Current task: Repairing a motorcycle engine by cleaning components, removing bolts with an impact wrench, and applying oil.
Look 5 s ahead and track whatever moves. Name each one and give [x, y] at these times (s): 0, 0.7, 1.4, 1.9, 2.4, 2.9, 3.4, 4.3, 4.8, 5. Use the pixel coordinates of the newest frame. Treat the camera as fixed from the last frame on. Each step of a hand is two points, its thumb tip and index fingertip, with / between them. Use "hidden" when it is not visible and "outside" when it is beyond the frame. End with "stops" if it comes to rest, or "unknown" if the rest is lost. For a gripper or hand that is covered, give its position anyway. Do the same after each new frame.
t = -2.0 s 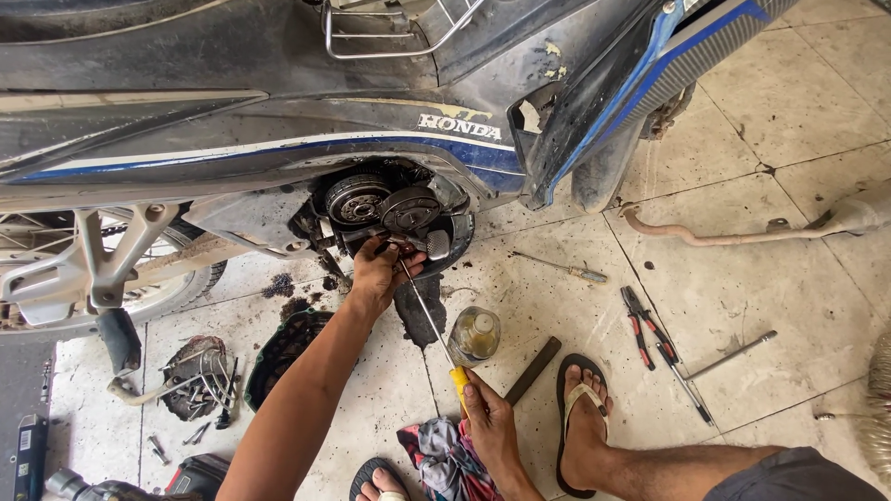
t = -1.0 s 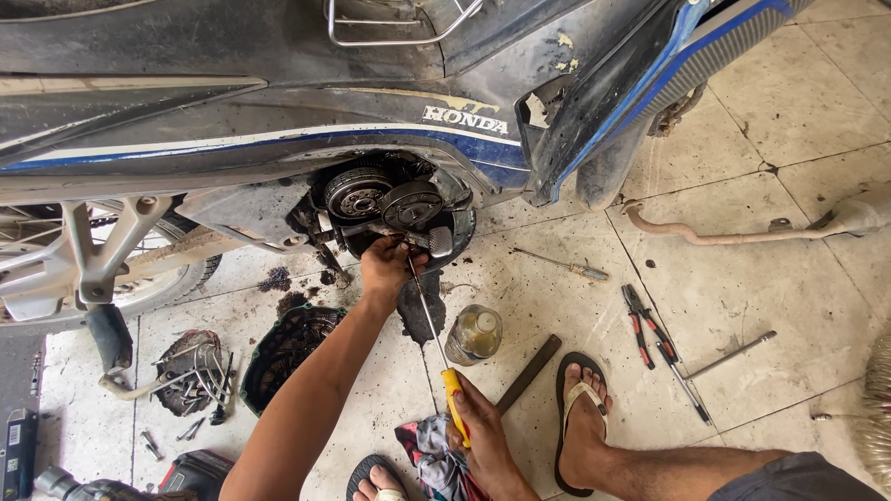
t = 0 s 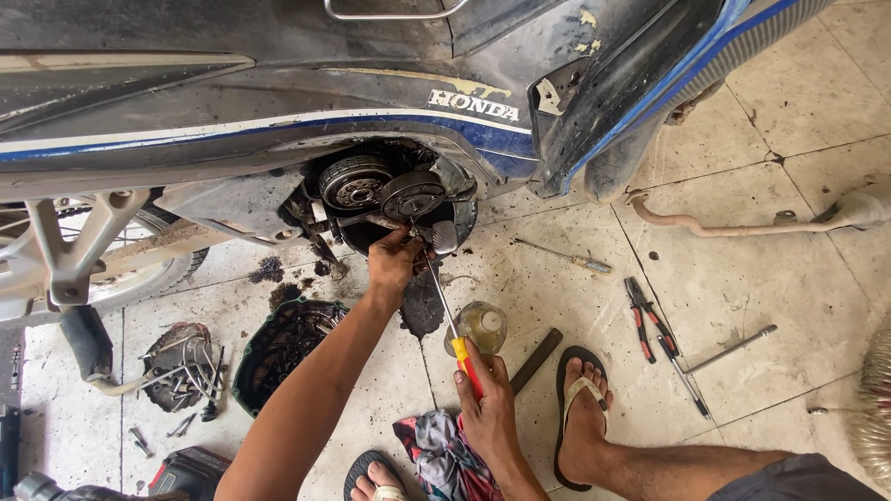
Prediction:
long screwdriver with yellow and red handle: [454, 331] [461, 325] [463, 323] [456, 322] [455, 320] [435, 310] [438, 304] [450, 319] [446, 321] [455, 316]
left hand: [419, 240]/[410, 226] [424, 241]/[411, 226] [432, 249]/[415, 225] [427, 246]/[411, 226] [423, 246]/[403, 223] [356, 289]/[347, 253] [459, 246]/[455, 254] [419, 240]/[417, 229] stops
right hand: [459, 374]/[466, 340] [464, 373]/[468, 340] [497, 366]/[469, 353] [465, 392]/[483, 359] [496, 375]/[478, 379] [457, 346]/[459, 379] [472, 341]/[459, 320] [475, 356]/[463, 342] [479, 361]/[453, 360] [489, 356]/[469, 348]

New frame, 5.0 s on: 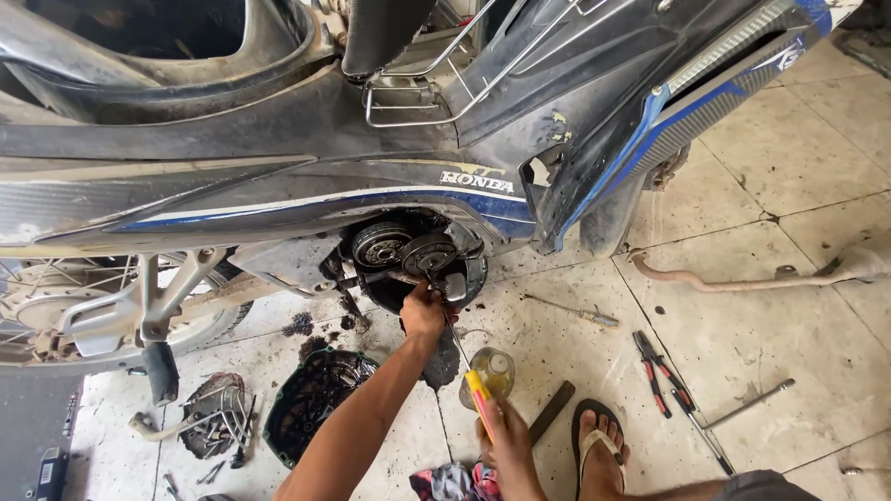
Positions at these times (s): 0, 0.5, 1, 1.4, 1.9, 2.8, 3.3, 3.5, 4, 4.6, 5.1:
long screwdriver with yellow and red handle: [468, 366] [465, 366] [462, 368] [466, 372] [461, 372] [449, 378] [447, 372] [465, 380] [468, 373] [467, 367] [458, 377]
left hand: [434, 298]/[430, 283] [434, 307]/[430, 283] [429, 305]/[427, 284] [433, 310]/[429, 289] [429, 308]/[435, 288] [451, 248]/[455, 228] [437, 250]/[458, 235] [422, 268]/[435, 235] [431, 270]/[424, 223] [430, 268]/[420, 229] [445, 256]/[427, 238]
right hand: [499, 404]/[481, 398] [489, 409]/[478, 394] [490, 407]/[475, 405] [486, 410]/[468, 408] [490, 396]/[470, 405] [460, 411]/[459, 394] [468, 395]/[449, 389] [480, 409]/[468, 388] [479, 402]/[470, 382] [469, 410]/[479, 375] [460, 411]/[466, 384]

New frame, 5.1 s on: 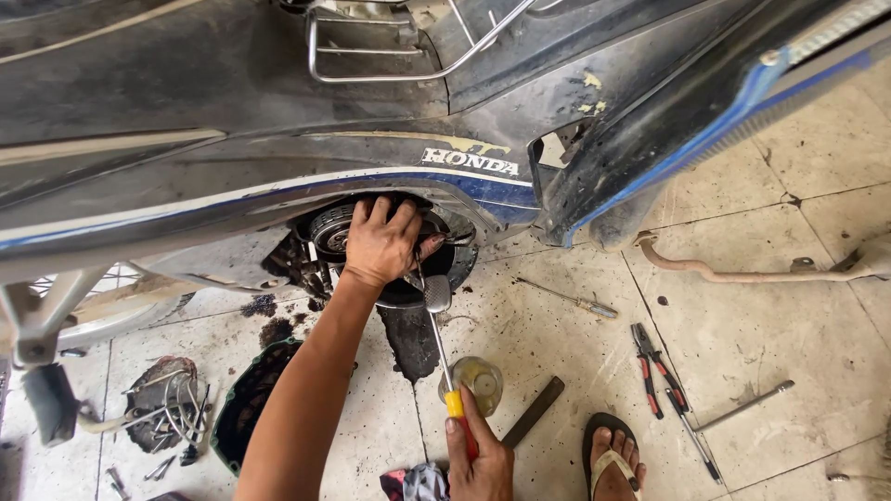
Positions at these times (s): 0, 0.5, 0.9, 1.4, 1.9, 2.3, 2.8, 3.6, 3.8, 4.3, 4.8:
long screwdriver with yellow and red handle: [450, 384] [437, 381] [468, 410] [476, 374] [484, 371] [483, 370] [477, 371] [476, 376] [467, 459] outside outside
plastic bottle of yellowish liquid: [472, 385] [472, 385] [472, 385] [472, 385] [472, 385] [472, 385] [472, 385] [472, 385] [472, 385] [502, 393] [545, 402]
round metal clutch drum: [402, 237] [402, 240] [419, 231] [409, 226] [412, 227] [411, 227] [412, 227] [410, 227] [425, 232] [422, 244] [422, 244]
left hand: [436, 234]/[415, 210] [439, 237]/[417, 217] [421, 264]/[421, 211] [419, 243]/[433, 205] [428, 245]/[432, 209] [424, 241]/[429, 208] [430, 253]/[423, 206] [444, 228]/[419, 208] [429, 241]/[416, 204] [399, 269]/[429, 274] [445, 238]/[452, 220]
right hand: [451, 427]/[459, 391] [438, 429]/[444, 391] [467, 456]/[475, 419] [480, 421]/[494, 397] [490, 414]/[502, 401] [485, 416]/[513, 406] [485, 409]/[496, 405] [487, 412]/[474, 421] [462, 474]/[476, 453] [479, 422]/[518, 373] [525, 418]/[540, 350]

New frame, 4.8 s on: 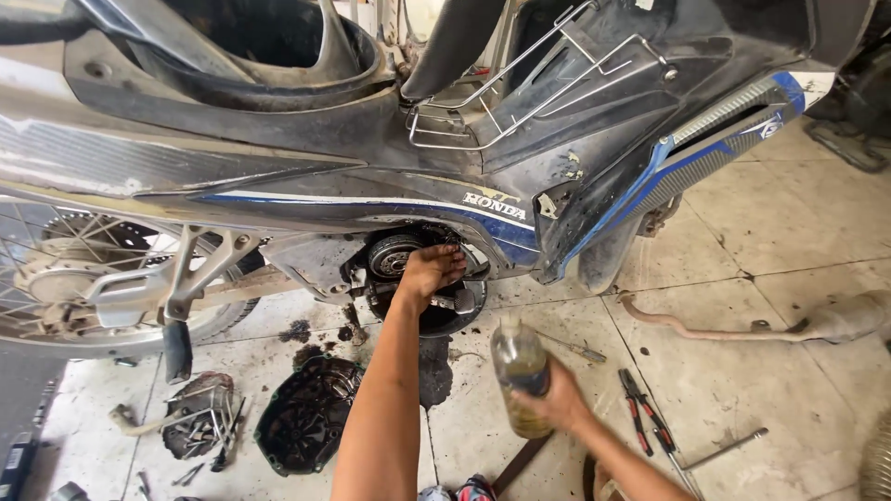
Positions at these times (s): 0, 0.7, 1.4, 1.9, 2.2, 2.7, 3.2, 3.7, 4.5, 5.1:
plastic bottle of yellowish liquid: [523, 379] [571, 375] [530, 361] [520, 355] [521, 356] [520, 355] [514, 348] stops
left hand: [451, 262]/[455, 251] [471, 318]/[473, 313] [428, 296]/[434, 293] [437, 300]/[433, 302] [428, 301]/[436, 301] [437, 302]/[435, 289] [432, 302]/[428, 305] [433, 287]/[435, 299] [421, 301]/[423, 295] [419, 290]/[435, 288]
right hand: [509, 398]/[520, 349] [553, 385]/[546, 340] [513, 355]/[512, 332] [510, 347]/[511, 324] [511, 350]/[511, 327] [512, 346]/[513, 321] [509, 341]/[511, 313] [505, 344]/[508, 315] stops

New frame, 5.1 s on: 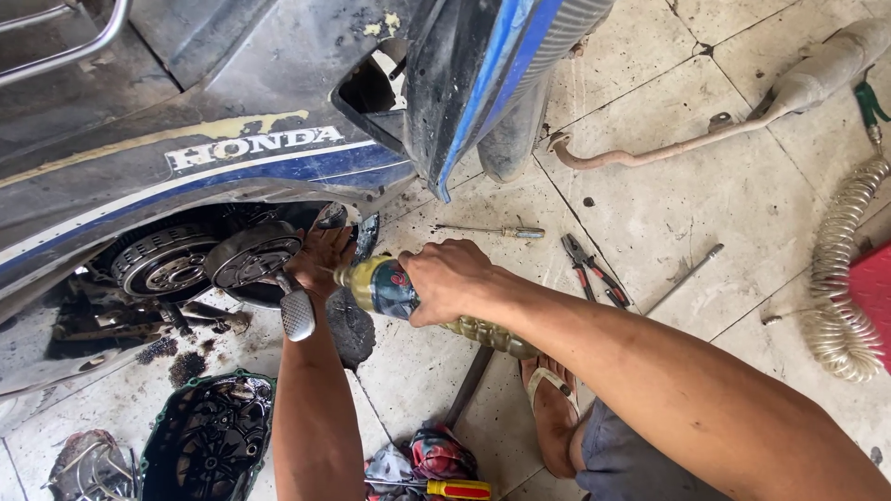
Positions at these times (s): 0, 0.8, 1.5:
left hand: [301, 228]/[323, 216] [281, 238]/[315, 212] [312, 232]/[319, 246]
right hand: [421, 311]/[415, 269] [428, 319]/[428, 284] [425, 312]/[426, 288]

